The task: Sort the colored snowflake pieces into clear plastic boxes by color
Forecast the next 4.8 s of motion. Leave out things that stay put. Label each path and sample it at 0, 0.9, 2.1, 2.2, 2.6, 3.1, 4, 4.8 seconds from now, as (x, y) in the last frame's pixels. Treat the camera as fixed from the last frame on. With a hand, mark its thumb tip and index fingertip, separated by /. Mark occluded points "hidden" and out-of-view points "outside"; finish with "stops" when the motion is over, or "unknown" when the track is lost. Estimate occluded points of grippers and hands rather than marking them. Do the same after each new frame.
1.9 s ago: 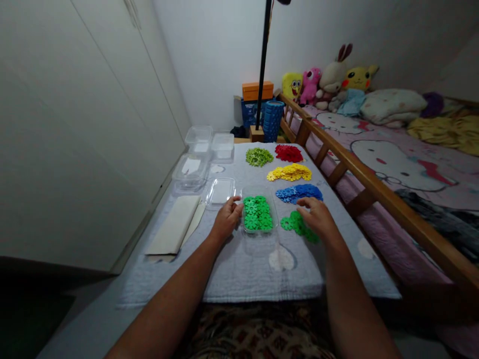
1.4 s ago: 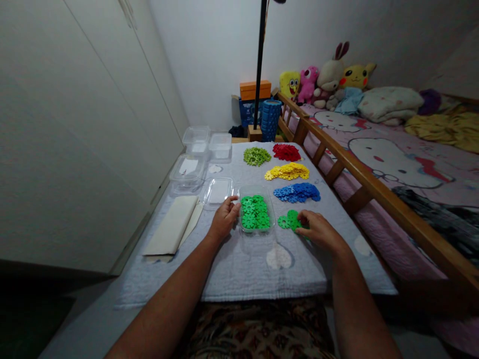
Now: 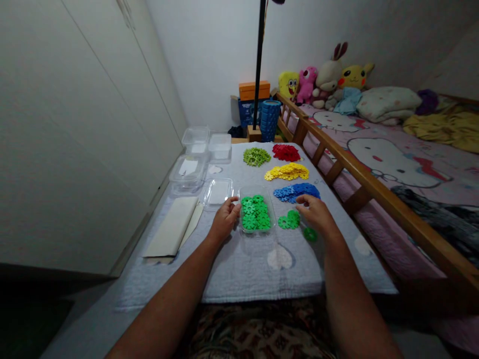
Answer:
right hand: (297, 206)/(294, 202) (288, 223)/(285, 220) (293, 204)/(290, 202) (296, 214)/(293, 209) (296, 220)/(294, 215) (297, 218)/(296, 218) (299, 214)/(296, 211) (296, 212)/(295, 213)

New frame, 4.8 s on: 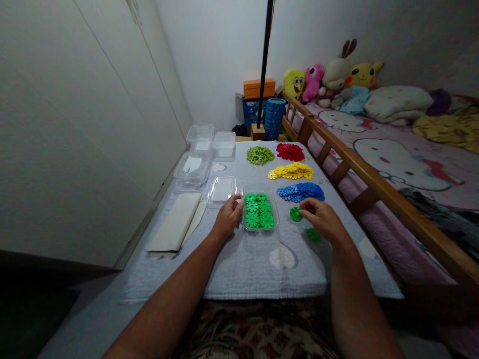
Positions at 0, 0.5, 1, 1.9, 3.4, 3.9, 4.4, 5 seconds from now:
green snowflake piece: (314, 235) (314, 235) (314, 235) hidden (279, 214) hidden hidden hidden
green snowflake piece: (295, 216) (295, 216) (295, 216) (263, 195) hidden hidden hidden hidden
green snowflake piece: (296, 211) (262, 207) hidden hidden hidden hidden hidden hidden
left hand: (244, 202)/(244, 198) (244, 202)/(244, 199) (244, 203)/(244, 198) (244, 202)/(244, 199) (244, 202)/(243, 198) (238, 201)/(238, 197) (233, 206)/(231, 203) (230, 206)/(231, 208)
right hand: (300, 211)/(299, 212) (266, 207)/(262, 205) (299, 211)/(297, 209) (267, 194)/(266, 193) (277, 209)/(278, 210) (276, 201)/(275, 203) stops

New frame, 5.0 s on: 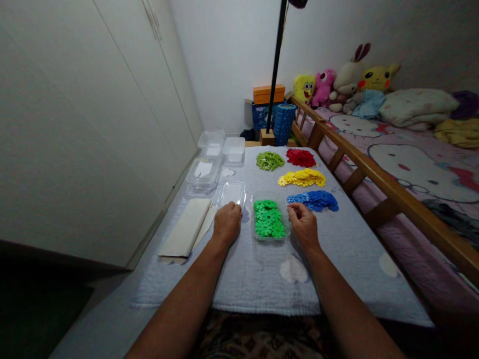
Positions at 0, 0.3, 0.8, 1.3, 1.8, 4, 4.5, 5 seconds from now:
clear lid with white label: (233, 195) (239, 188) (258, 182) (270, 207) (271, 211) stops
left hand: (240, 213)/(240, 215) (235, 204)/(237, 207) (238, 202)/(237, 208) (259, 222)/(254, 229) (259, 227)/(253, 232) (257, 215)/(253, 209) (263, 225)/(253, 210) (264, 226)/(253, 210)
right hand: (289, 208)/(287, 209) (291, 208)/(289, 208) (292, 208)/(293, 200) (286, 212)/(287, 204) (284, 213)/(285, 203) (280, 217)/(282, 205) (283, 216)/(283, 209) (279, 223)/(283, 210)

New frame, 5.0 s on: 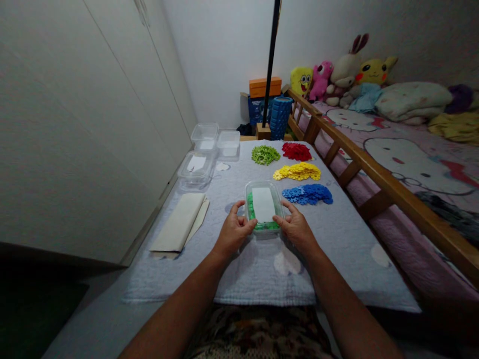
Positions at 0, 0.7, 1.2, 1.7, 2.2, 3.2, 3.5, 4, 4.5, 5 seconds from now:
clear plastic box of green snowflakes: (263, 212) (264, 213) (263, 211) (263, 215) (262, 215) (355, 216) (362, 222) (364, 219) (366, 219) (372, 222)
clear lid with white label: (263, 204) (263, 205) (263, 205) (263, 208) (263, 205) (357, 207) (365, 214) (368, 209) (369, 210) (375, 216)
left hand: (258, 220)/(247, 204) (259, 220)/(247, 204) (255, 214)/(247, 204) (253, 213)/(245, 207) (252, 211)/(251, 216) (255, 219)/(253, 217) stops
right hand: (273, 216)/(278, 204) (273, 216)/(276, 204) (278, 210)/(277, 204) (279, 211)/(281, 203) (254, 227)/(269, 197) (343, 217)/(359, 200) (352, 223)/(365, 211) (359, 220)/(356, 216) (359, 221)/(358, 217) (305, 184)/(315, 180)

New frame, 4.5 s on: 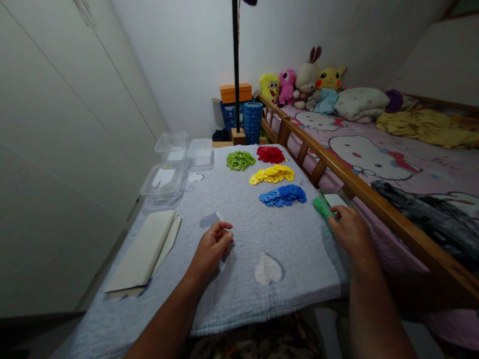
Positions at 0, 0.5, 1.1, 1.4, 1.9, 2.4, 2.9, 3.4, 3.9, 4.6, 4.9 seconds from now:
pile of blue snowflake pieces: (284, 195) (278, 197) (275, 200) (263, 205) (241, 214) (242, 213) stops
left hand: (234, 233)/(232, 229) (234, 233)/(232, 230) (235, 234)/(233, 231) (238, 235)/(236, 232) (243, 238)/(231, 204) (247, 227)/(240, 202) (243, 221)/(239, 201) (239, 217)/(235, 201) stops
right hand: (330, 216)/(329, 211) (280, 186)/(290, 180) (275, 194)/(281, 189) (262, 201)/(267, 193) (235, 206)/(238, 194) (241, 201)/(237, 195) (244, 201)/(242, 194) (290, 189)/(290, 185) (327, 210)/(321, 205) (325, 210)/(319, 205) (322, 207)/(324, 199)

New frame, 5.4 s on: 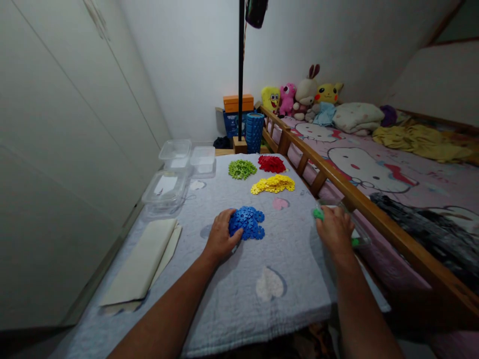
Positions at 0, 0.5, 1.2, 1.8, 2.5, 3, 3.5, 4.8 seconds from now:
right hand: (320, 218)/(321, 209) (324, 218)/(319, 208) (322, 218)/(317, 208) (324, 217)/(319, 208) (324, 219)/(319, 208) (328, 222)/(322, 212) (330, 225)/(323, 214) (331, 228)/(326, 221)

